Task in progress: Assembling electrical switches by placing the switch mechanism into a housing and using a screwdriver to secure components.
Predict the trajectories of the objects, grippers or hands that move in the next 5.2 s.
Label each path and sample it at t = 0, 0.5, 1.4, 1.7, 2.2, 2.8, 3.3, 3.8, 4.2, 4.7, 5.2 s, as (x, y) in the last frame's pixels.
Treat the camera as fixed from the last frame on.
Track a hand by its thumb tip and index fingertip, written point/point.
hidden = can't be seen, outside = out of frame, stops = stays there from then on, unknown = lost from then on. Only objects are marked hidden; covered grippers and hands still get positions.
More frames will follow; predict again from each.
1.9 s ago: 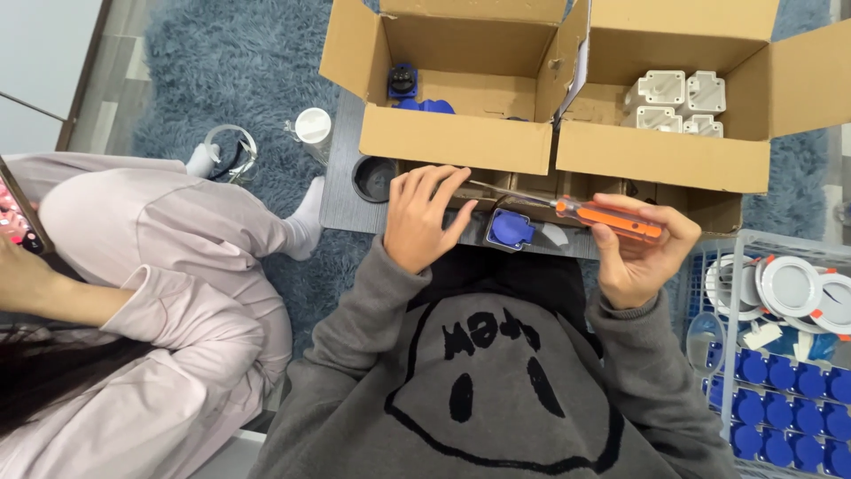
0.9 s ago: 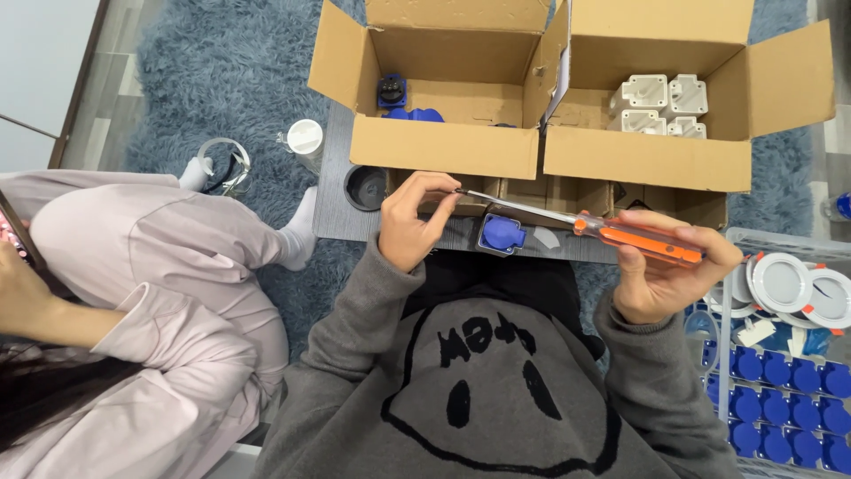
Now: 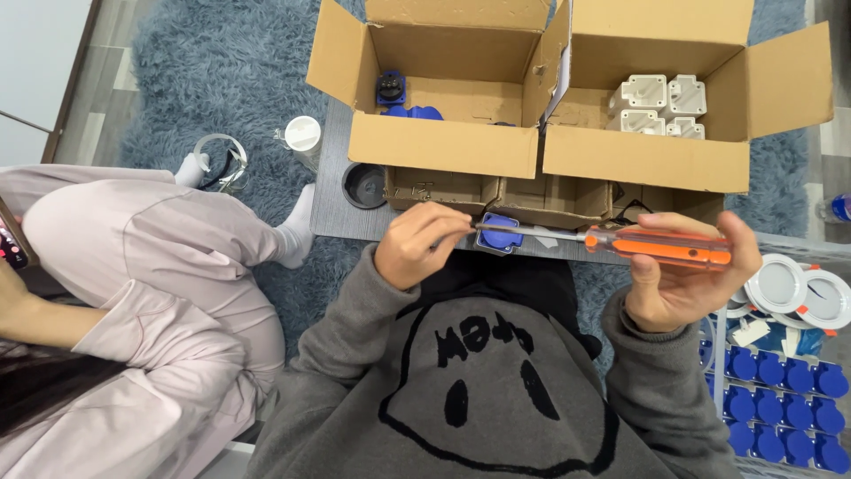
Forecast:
orange-handled screwdriver: (618, 242) (509, 249) (428, 217) (433, 209) (452, 200) (472, 209) (468, 238) (474, 228) (481, 219) stops
left hand: (463, 230)/(465, 227) (505, 274)/(503, 229) (456, 236)/(421, 195) (460, 226)/(422, 184) (475, 216)/(440, 186) (486, 226)/(473, 194) (491, 262)/(481, 234) (497, 246)/(499, 206) (478, 222)/(504, 194) (473, 217)/(511, 190) (479, 234)/(508, 188)
right hand: (638, 246)/(729, 219) (490, 266)/(543, 207) (480, 245)/(493, 225) (481, 239)/(501, 217) (483, 238)/(504, 213) (481, 240)/(502, 217) stops

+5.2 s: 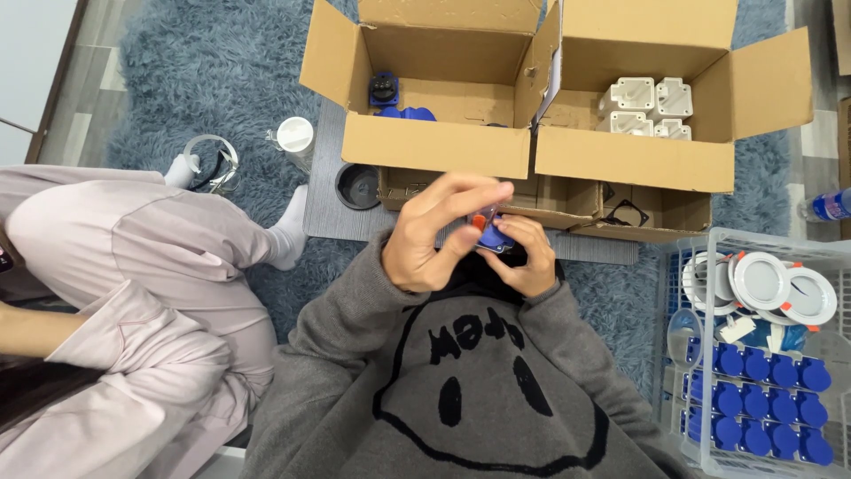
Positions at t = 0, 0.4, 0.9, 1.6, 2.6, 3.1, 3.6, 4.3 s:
left hand: (479, 229)/(507, 185) (499, 230)/(511, 182) (500, 229)/(504, 175) (472, 211)/(498, 172) (477, 210)/(502, 175) (467, 208)/(497, 177) (465, 214)/(498, 190) (478, 220)/(494, 182)

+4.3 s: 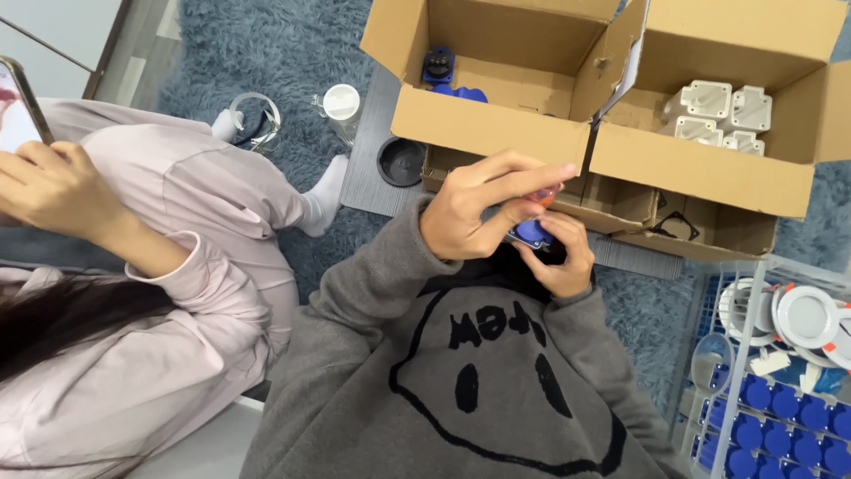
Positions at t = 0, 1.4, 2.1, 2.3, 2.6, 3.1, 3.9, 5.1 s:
orange-handled screwdriver: (543, 196) (549, 200) (545, 203) (551, 200) (547, 203) (547, 196) (478, 177) (454, 166)
left hand: (540, 208)/(567, 170) (558, 218)/(576, 177) (560, 236)/(578, 176) (559, 219)/(577, 167) (549, 209)/(579, 177) (557, 215)/(568, 170) (497, 217)/(451, 127) (469, 169)/(431, 146)

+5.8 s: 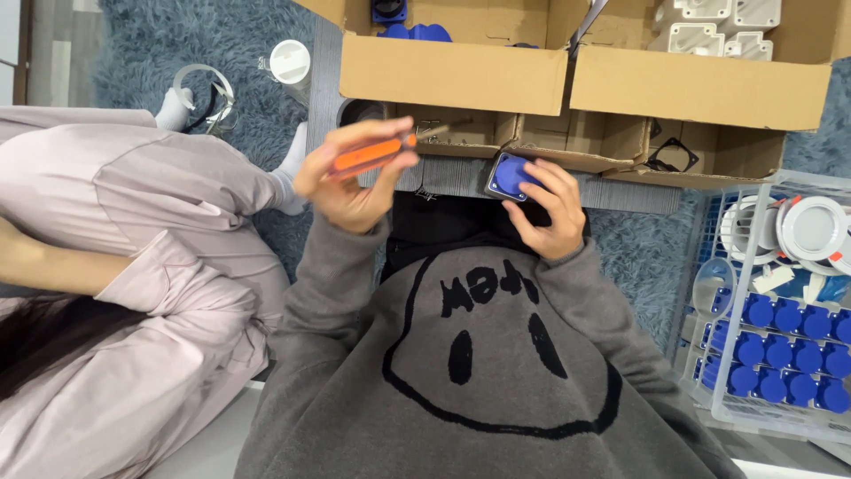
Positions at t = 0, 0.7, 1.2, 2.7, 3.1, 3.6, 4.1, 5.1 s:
orange-handled screwdriver: (392, 146) (403, 207) (403, 205) (375, 178) (417, 155) (449, 129) (512, 128) (511, 137)
small metal screw: (469, 121) (519, 207) (518, 209) (505, 209) hidden hidden hidden hidden
left hand: (412, 151)/(327, 138) (419, 223)/(305, 175) (418, 223)/(311, 171) (401, 197)/(276, 141) (449, 172)/(370, 126) (486, 152)/(428, 89) (536, 163)/(521, 84) (519, 134)/(543, 101)
right hand: (504, 197)/(520, 181) (522, 216)/(525, 202) (522, 214)/(526, 206) (530, 208)/(534, 191) (486, 200)/(489, 186) (494, 197)/(506, 206) stops

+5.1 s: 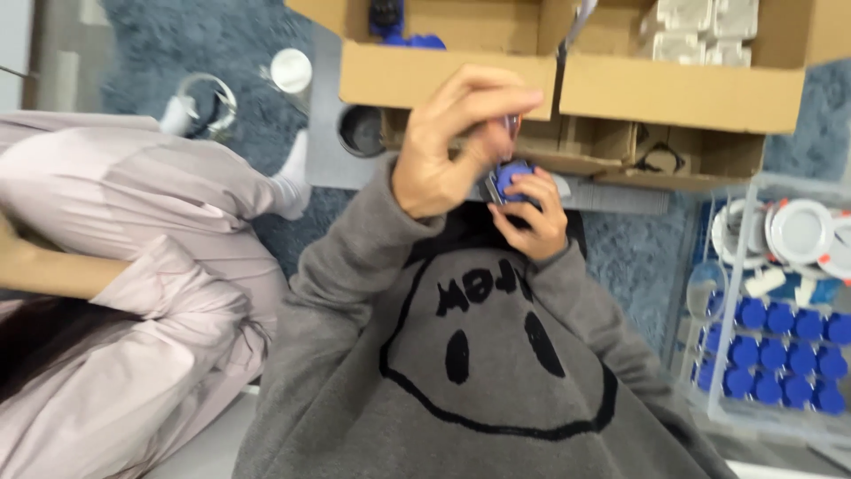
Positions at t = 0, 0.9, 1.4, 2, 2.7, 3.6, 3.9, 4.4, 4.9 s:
orange-handled screwdriver: (504, 136) (503, 147) (511, 151) (511, 159) (516, 157) (503, 147) (502, 151) (500, 154) (510, 157)
left hand: (512, 133)/(533, 102) (522, 167)/(538, 97) (527, 166)/(541, 111) (532, 174)/(547, 133) (501, 159)/(548, 118) (525, 167)/(534, 109) (514, 163)/(532, 112) (497, 146)/(525, 103) (514, 158)/(544, 108)

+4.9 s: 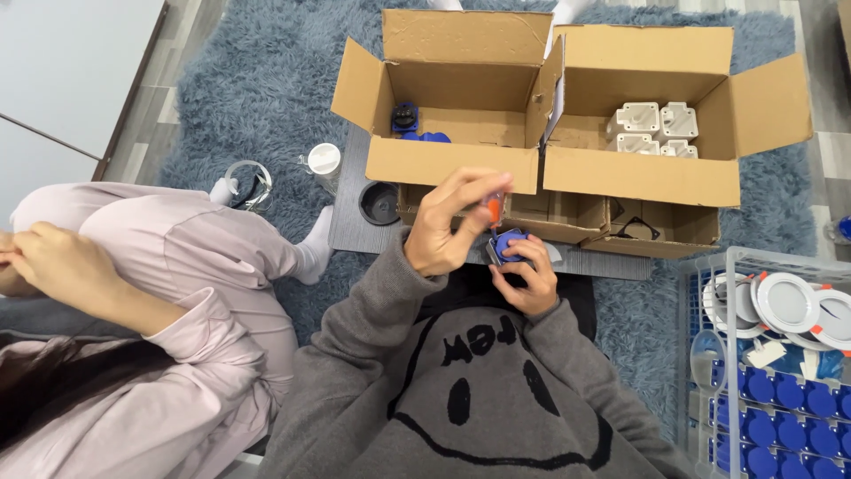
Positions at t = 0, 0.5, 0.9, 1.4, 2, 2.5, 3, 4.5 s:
left hand: (496, 211)/(515, 173) (509, 228)/(513, 181) (497, 225)/(513, 177) (512, 223)/(509, 175) (493, 200)/(509, 169) (489, 196)/(508, 169) (498, 198)/(512, 170) (496, 210)/(511, 180)

